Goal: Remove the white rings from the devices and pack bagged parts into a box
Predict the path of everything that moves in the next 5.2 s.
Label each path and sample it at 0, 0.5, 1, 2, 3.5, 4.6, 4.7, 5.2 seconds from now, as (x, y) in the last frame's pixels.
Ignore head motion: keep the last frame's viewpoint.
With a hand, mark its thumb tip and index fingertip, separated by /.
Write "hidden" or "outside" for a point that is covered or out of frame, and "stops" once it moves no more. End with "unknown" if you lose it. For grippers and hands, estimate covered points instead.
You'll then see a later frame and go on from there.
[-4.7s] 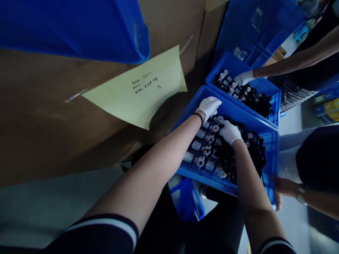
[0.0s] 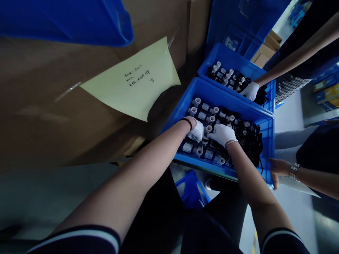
left hand: (198, 143)/(196, 141) (199, 143)/(196, 141) (199, 143)/(196, 140) (207, 135)/(207, 135) unknown
right hand: (208, 134)/(213, 130) (216, 133)/(211, 129) (216, 132)/(211, 129) (211, 135)/(212, 141) (210, 142)/(209, 140) (201, 145)/(209, 139) stops

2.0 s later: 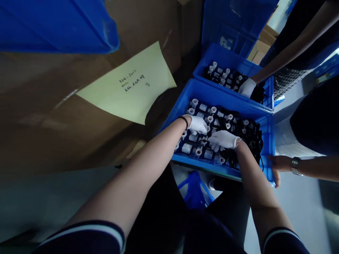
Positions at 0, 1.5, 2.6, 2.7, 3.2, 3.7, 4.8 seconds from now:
right hand: (209, 135)/(211, 140) (209, 142)/(208, 139) (200, 145)/(209, 138) (202, 145)/(207, 138) (200, 146)/(209, 138) (207, 146)/(211, 141) (207, 144)/(207, 140)

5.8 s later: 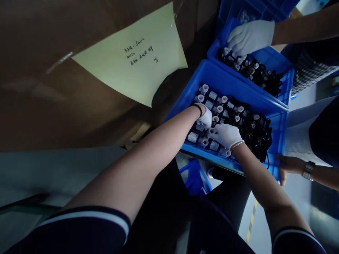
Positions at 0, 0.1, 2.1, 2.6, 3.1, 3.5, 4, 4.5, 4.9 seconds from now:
left hand: (206, 129)/(204, 129) (206, 129)/(204, 128) (225, 114)/(229, 114) (223, 113)/(227, 112) (220, 115)/(229, 111) (219, 110)/(221, 109) (220, 110)/(223, 112) (218, 109)/(220, 110) (218, 107)/(220, 110)
right hand: (210, 134)/(216, 132) (209, 135)/(216, 131) (244, 101)/(246, 93) (215, 113)/(220, 101) (221, 116)/(223, 106) (211, 139)/(208, 135) (206, 143)/(199, 144) (204, 141)/(204, 141) (213, 146)/(208, 140)

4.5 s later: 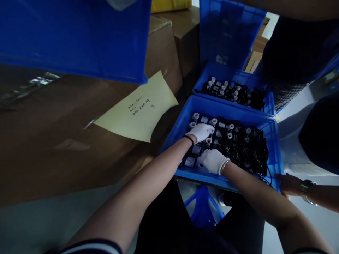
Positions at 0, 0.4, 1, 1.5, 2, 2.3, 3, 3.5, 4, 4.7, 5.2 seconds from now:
left hand: (210, 130)/(214, 131) (210, 129)/(214, 130) (211, 128)/(213, 129) (210, 127)/(212, 128) (208, 127)/(211, 129) (208, 127)/(211, 129) (201, 109)/(214, 119) (198, 107)/(215, 116) (222, 113)/(229, 116) (224, 126)/(227, 124) (220, 140)/(226, 136)
right hand: (202, 163)/(202, 163) (211, 166)/(206, 161) (210, 165)/(207, 165) (201, 165)/(206, 164) (198, 168)/(199, 159) (196, 165)/(200, 161) (201, 164)/(201, 166) (205, 140)/(206, 135) (230, 126)/(228, 117) (230, 126)/(233, 121) (231, 126)/(229, 121)

